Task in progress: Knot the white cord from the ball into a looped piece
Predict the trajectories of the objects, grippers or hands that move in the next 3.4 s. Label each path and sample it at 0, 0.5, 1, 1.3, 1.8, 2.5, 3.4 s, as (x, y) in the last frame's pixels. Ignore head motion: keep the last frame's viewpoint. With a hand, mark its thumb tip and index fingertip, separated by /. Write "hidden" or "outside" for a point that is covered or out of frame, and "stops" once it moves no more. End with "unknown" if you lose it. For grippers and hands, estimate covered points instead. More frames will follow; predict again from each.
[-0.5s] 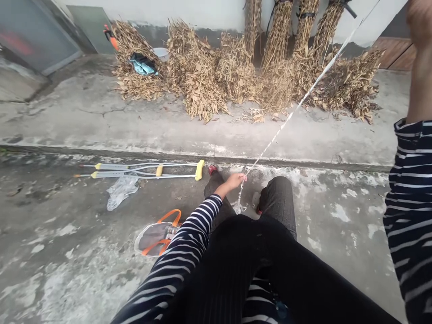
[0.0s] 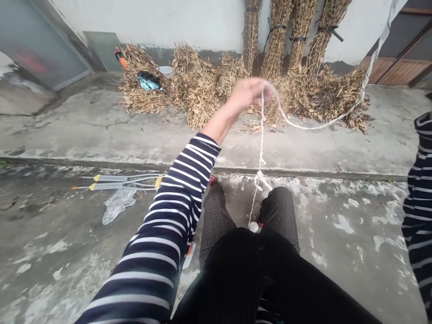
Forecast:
white knotted cord bundle with trailing strand: (297, 125) (366, 11) (268, 103) (263, 121) (273, 132) (267, 169) (263, 174)
left hand: (264, 86)/(271, 92) (254, 153)/(252, 160) (251, 141)/(253, 137) (260, 136)/(263, 142) (252, 162)/(251, 158) (257, 162)/(257, 164) (257, 173)/(254, 178)

